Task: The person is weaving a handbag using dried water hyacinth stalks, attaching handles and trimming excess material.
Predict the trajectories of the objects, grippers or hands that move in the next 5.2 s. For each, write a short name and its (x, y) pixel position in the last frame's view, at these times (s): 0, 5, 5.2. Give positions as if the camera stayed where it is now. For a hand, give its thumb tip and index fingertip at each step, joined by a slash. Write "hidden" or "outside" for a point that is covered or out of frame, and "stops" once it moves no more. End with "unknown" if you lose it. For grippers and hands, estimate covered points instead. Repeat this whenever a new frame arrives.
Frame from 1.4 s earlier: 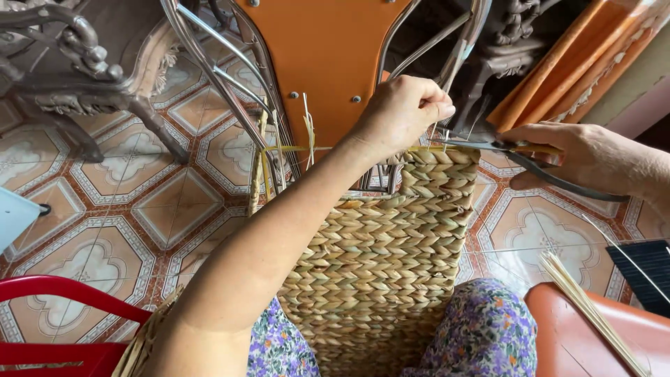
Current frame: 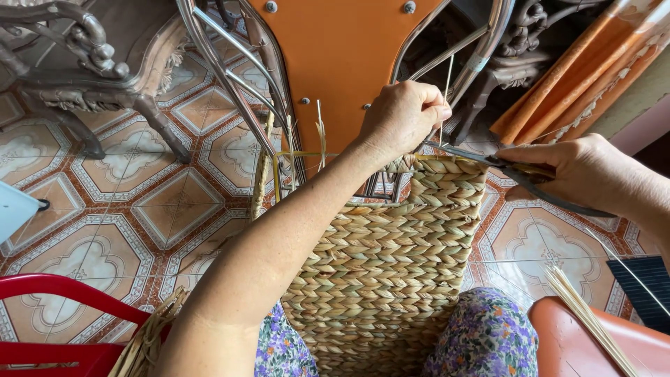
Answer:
dried water hyacinth stalk: hidden (105, 254) (366, 247)
left hand: (450, 108)/(442, 120) (92, 287)/(99, 270) (317, 273)/(323, 260)
right hand: (511, 192)/(506, 155) (432, 216)/(430, 214) (390, 251)/(383, 217)

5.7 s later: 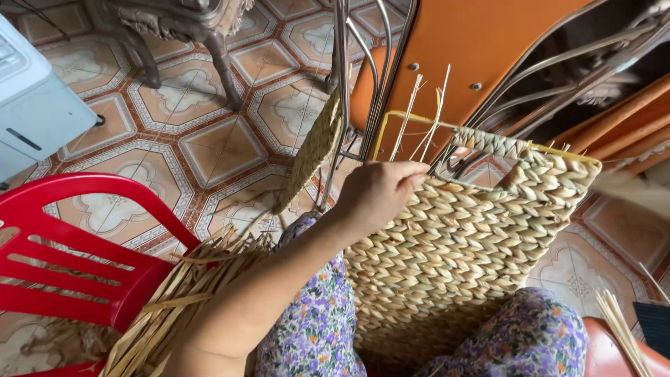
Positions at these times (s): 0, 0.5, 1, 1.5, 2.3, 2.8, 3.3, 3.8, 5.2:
woven water hyacinth bag panel: (461, 241) (451, 239) (447, 236) (446, 244) (446, 248) (444, 238) stops
dried water hyacinth stalk: (502, 192) (520, 187) (504, 194) (440, 178) (470, 252) (282, 196) (370, 245) (240, 102) (414, 165)
left hand: (422, 177)/(425, 168) (427, 164)/(424, 167) (385, 174)/(377, 181) (411, 182)/(405, 147) (443, 212)/(448, 174) (398, 175)/(409, 166) (422, 157)/(421, 164) (386, 181)/(406, 158) (403, 158)/(404, 165)
right hand: (536, 208)/(538, 198) (485, 175)/(483, 167) (448, 172)/(450, 167) (458, 194)/(472, 195) (454, 198)/(451, 194) (419, 182)/(419, 166) (437, 165)/(437, 156) (425, 164)/(418, 161) (425, 171)/(428, 165)

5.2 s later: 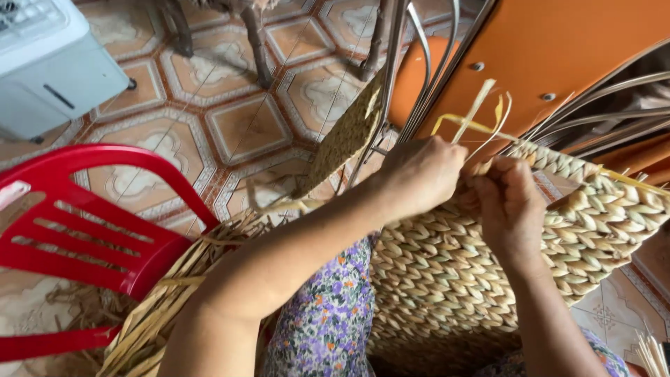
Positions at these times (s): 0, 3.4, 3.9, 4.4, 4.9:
woven water hyacinth bag panel: (487, 257) (465, 245) (491, 254) (494, 261) (504, 260)
dried water hyacinth stalk: (466, 173) (402, 217) (334, 209) hidden hidden
dried water hyacinth stalk: hidden (118, 93) (455, 190) (326, 198) (348, 191)
left hand: (455, 163)/(454, 171) (145, 108)/(147, 96) (463, 178)/(464, 168) (458, 173)/(451, 171) (429, 199)/(443, 182)
right hand: (478, 181)/(484, 176) (501, 166)/(498, 168) (480, 199)/(487, 204) (473, 203)/(480, 204) (504, 157)/(499, 159)

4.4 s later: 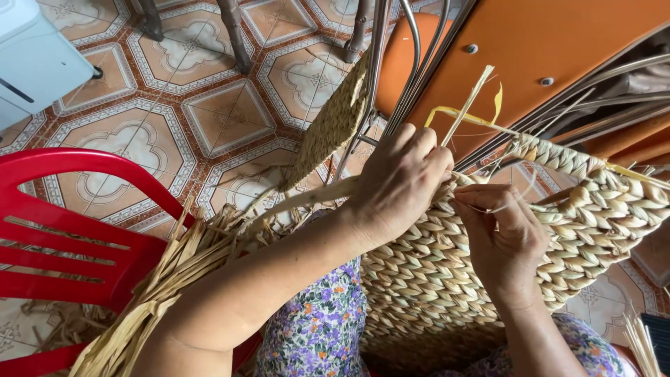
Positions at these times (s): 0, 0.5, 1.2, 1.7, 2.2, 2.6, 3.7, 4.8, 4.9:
woven water hyacinth bag panel: (482, 251) (492, 249) (479, 247) (475, 241) (484, 250) (468, 235) stops
large metal scissors: hidden hidden hidden hidden hidden outside hidden (483, 209) (504, 211)
dried water hyacinth stalk: hidden hidden hidden hidden (346, 243) (367, 213) stops
dried water hyacinth stalk: (309, 199) (331, 191) (388, 37) (317, 113) (374, 151) (378, 125) (313, 148) (295, 149) (297, 144)
left hand: (443, 166)/(435, 165) (415, 195)/(428, 177) (431, 153)/(419, 157) (428, 186)/(437, 174) (370, 160)/(377, 145) (382, 143)/(400, 120) (361, 145)/(373, 134) (334, 142)/(352, 133) (323, 140)/(340, 133)
right hand: (459, 197)/(466, 199) (488, 149)/(484, 150) (447, 153)/(455, 148) (439, 154)/(437, 159) (470, 194)/(473, 172) outside (617, 309)/(622, 271) (487, 245)/(491, 193) (520, 253)/(520, 201)

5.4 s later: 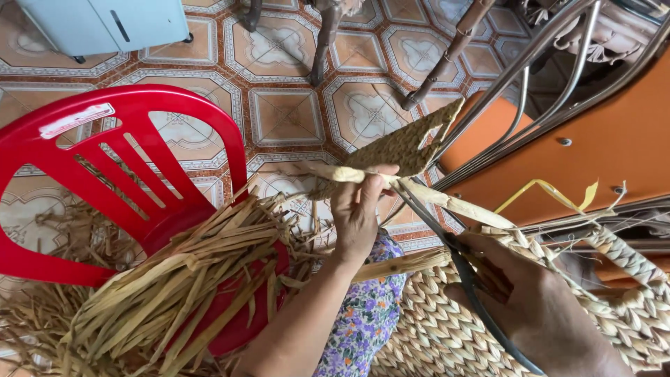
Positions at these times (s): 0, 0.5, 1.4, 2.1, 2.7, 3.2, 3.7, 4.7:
woven water hyacinth bag panel: (502, 309) (502, 309) (502, 309) (502, 309) (502, 309) (524, 311) (533, 314) (538, 316)
large metal scissors: (461, 257) (483, 263) (493, 269) hidden hidden hidden hidden hidden
dried water hyacinth stalk: (398, 266) (398, 266) (398, 266) (398, 266) (517, 247) (434, 279) (465, 259) (518, 225)
dried water hyacinth stalk: (398, 185) (401, 193) (398, 196) (417, 179) (434, 171) (434, 171) (408, 165) (503, 133)
left hand: (372, 180)/(389, 173) (374, 185)/(391, 183) (380, 192)/(397, 189) (399, 172)/(410, 154) (475, 233)/(464, 226) (492, 243)/(487, 219) (480, 203)/(483, 206) (482, 195)/(496, 196)
right hand: (451, 295)/(463, 242) (480, 304)/(496, 271) (490, 309)/(514, 286) unknown

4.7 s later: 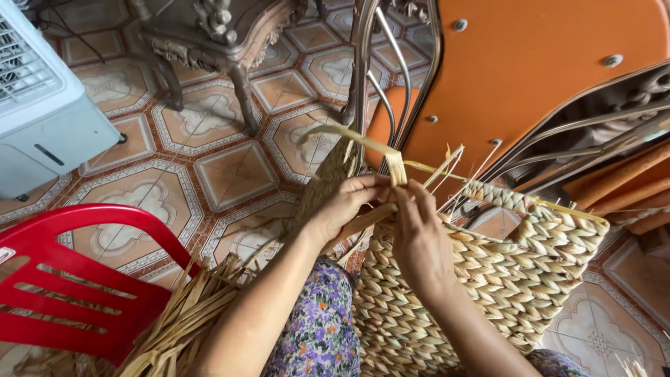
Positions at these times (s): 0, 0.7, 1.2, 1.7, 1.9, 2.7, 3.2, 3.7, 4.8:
woven water hyacinth bag panel: (466, 283) (465, 287) (456, 278) (446, 281) (452, 276) (457, 275) (459, 271) stops
dried water hyacinth stalk: (361, 223) (338, 239) (338, 239) (338, 239) (330, 236) (367, 218) hidden hidden (441, 269)
dried water hyacinth stalk: (361, 139) (443, 183) (400, 172) (284, 169) (311, 195) (325, 184) (370, 185) (338, 182) (306, 236)
left hand: (383, 192)/(396, 188) (354, 183)/(363, 178) (350, 163)/(345, 163) (260, 184)/(277, 178) (348, 261)/(349, 270) (381, 193)/(382, 190) (384, 195)/(404, 193) (390, 201)/(397, 199) (388, 197)/(396, 193)
right hand: (401, 210)/(401, 190) (449, 228)/(439, 214) (460, 244)/(446, 242) (365, 196)/(364, 181) (364, 211)/(375, 196) (361, 186)/(360, 174) (426, 189)/(413, 169) (402, 203)/(407, 191) (419, 196)/(417, 185)

